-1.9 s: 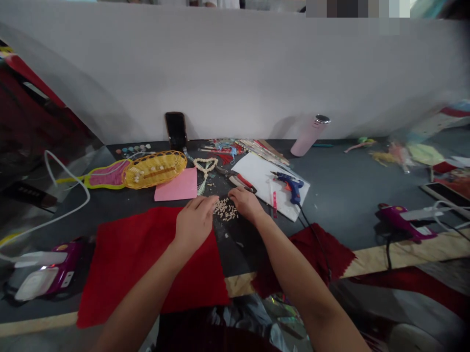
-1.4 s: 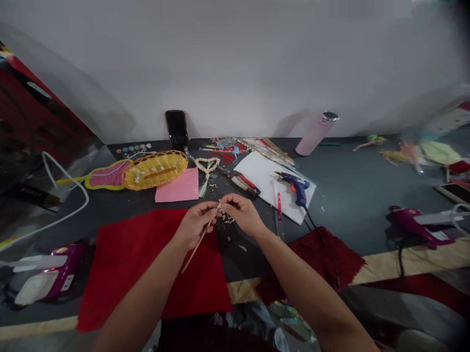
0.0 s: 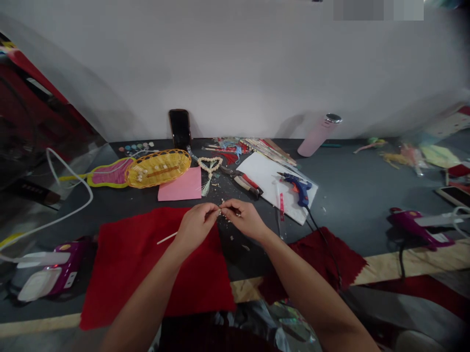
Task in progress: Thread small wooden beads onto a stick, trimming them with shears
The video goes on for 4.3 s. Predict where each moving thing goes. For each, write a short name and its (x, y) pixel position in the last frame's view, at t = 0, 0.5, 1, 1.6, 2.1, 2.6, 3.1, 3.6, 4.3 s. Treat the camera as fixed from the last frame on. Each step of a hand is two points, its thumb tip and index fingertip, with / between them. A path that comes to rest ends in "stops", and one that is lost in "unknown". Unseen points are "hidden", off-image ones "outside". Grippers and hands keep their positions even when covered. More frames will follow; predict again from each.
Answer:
thin wooden stick: (188, 227) (188, 223) (189, 221) (190, 222) (188, 222) (187, 220) (186, 216) (184, 214) (217, 236)
shears with red and white handles: (242, 181) (242, 181) (242, 181) (242, 181) (242, 181) (240, 181) (240, 192) (235, 195) (242, 192)
left hand: (219, 212)/(220, 213) (217, 213)/(219, 209) (220, 211)/(218, 212) (218, 210)/(218, 211) (216, 209)/(215, 210) (215, 207)/(214, 210) (208, 200)/(207, 203) (202, 199)/(203, 202) (246, 242)/(248, 242)
right hand: (224, 210)/(220, 210) (225, 207)/(225, 212) (225, 208)/(226, 212) (225, 207)/(223, 210) (237, 197)/(232, 194) (240, 182)/(243, 179) (238, 209)/(237, 205) (235, 208)/(234, 203) (245, 193)/(237, 194)

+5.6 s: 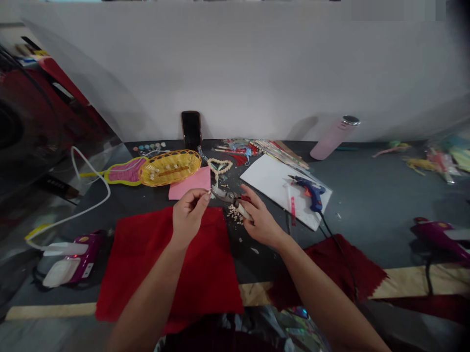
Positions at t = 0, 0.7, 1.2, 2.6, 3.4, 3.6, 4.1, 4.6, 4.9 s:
thin wooden stick: (192, 209) (196, 209) (203, 211) (212, 203) (211, 206) (212, 206) (213, 211) (210, 205) (211, 206)
shears with red and white handles: (234, 201) (235, 203) (238, 205) (246, 200) (246, 202) stops
left hand: (208, 197)/(209, 194) (214, 202)/(215, 201) (218, 203)/(220, 203) (216, 203)/(218, 213) (218, 203)/(219, 204) (218, 203)/(220, 204) (219, 205)/(219, 212) (219, 203)/(220, 204) (218, 203)/(219, 208)
right hand: (249, 219)/(234, 202) (249, 218)/(236, 204) (246, 216)/(239, 196) (249, 210)/(245, 189) (252, 211)/(245, 193) stops

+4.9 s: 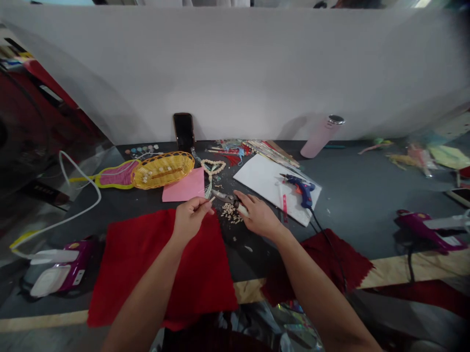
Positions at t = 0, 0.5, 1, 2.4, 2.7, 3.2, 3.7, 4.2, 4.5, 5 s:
shears with red and white handles: (236, 203) (236, 205) (235, 204) (236, 208) (236, 207) (238, 206) (236, 207) (235, 207) (236, 204) (243, 194)
left hand: (211, 203)/(212, 208) (212, 204)/(213, 210) (211, 203)/(212, 206) (214, 210)/(209, 216) (212, 209)/(209, 217) (214, 205)/(213, 206) (214, 208)/(210, 214) (211, 204)/(209, 211) (213, 207)/(213, 212) (218, 210)/(219, 212)
right hand: (241, 211)/(235, 191) (241, 212)/(234, 192) (243, 213)/(234, 195) (243, 215)/(232, 194) (243, 214)/(232, 195) (243, 212)/(233, 198) (243, 216)/(232, 193) (240, 214)/(231, 200) (239, 211)/(234, 195) (243, 204)/(247, 185)

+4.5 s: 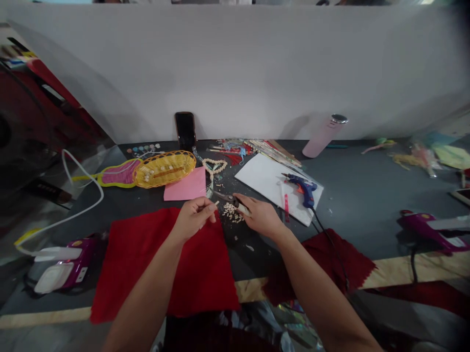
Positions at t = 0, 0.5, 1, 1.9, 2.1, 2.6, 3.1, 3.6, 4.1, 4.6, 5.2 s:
thin wooden stick: (208, 210) (211, 212) (210, 210) (192, 210) (192, 210) (190, 212) (194, 219) (206, 229) (204, 228) (208, 228) (209, 231)
shears with red and white handles: (237, 203) (244, 193) (247, 184) stops
left hand: (214, 206)/(214, 211) (219, 209)/(220, 211) (219, 209)/(219, 212) (206, 198)/(211, 201) (206, 198)/(211, 200) (203, 196)/(209, 197) (211, 205)/(216, 192) (222, 213)/(227, 201) (220, 211)/(227, 201) (222, 211)/(227, 202) (222, 214)/(229, 206)
right hand: (240, 210)/(235, 194) (244, 203)/(248, 185) (242, 191)/(247, 178) (224, 146)/(225, 147) (223, 145)/(223, 147) (223, 142)/(225, 145) (242, 203)/(236, 205) (250, 202)/(240, 200) (240, 201)/(235, 199) (235, 201)/(232, 200) (232, 205)/(229, 203)

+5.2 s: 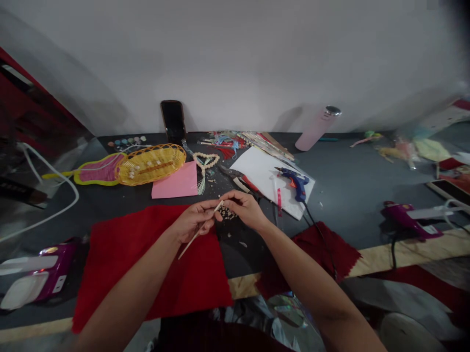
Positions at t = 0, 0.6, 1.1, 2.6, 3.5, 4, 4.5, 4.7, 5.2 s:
thin wooden stick: (201, 230) (197, 234) (196, 236) (188, 244) (187, 231) stops
shears with red and white handles: (239, 181) (239, 181) (239, 181) (239, 180) (231, 194) (222, 196) stops
left hand: (214, 212)/(222, 203) (220, 209)/(217, 214) (219, 208)/(216, 214) (209, 210)/(210, 211) (197, 194)/(195, 191) (193, 194)/(191, 192) stops
right hand: (225, 202)/(221, 200) (221, 206)/(217, 206) (221, 207)/(216, 207) (242, 186)/(241, 183) (240, 206)/(229, 198) (237, 206)/(225, 195) (235, 207)/(223, 196) (235, 205)/(224, 196) (234, 202)/(225, 199)

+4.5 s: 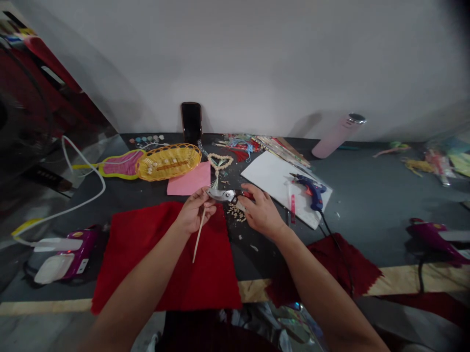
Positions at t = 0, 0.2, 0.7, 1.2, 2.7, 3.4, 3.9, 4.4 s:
thin wooden stick: (201, 226) (200, 227) (200, 228) (206, 242) (210, 234) (211, 233) (209, 236) (209, 237)
shears with red and white handles: (235, 198) (235, 197) (236, 198) (258, 190) (259, 194) stops
left hand: (211, 194)/(208, 192) (210, 194)/(208, 192) (211, 194)/(209, 194) (232, 207)/(229, 208) (227, 207)/(229, 201) (229, 211)/(231, 207) (231, 215)/(231, 213) (233, 213)/(229, 218)
right hand: (249, 209)/(237, 198) (248, 208)/(238, 198) (248, 205)/(239, 201) (254, 197)/(255, 191) (247, 204)/(246, 205) (239, 207)/(235, 203) (237, 209)/(233, 206) (236, 211)/(230, 211)

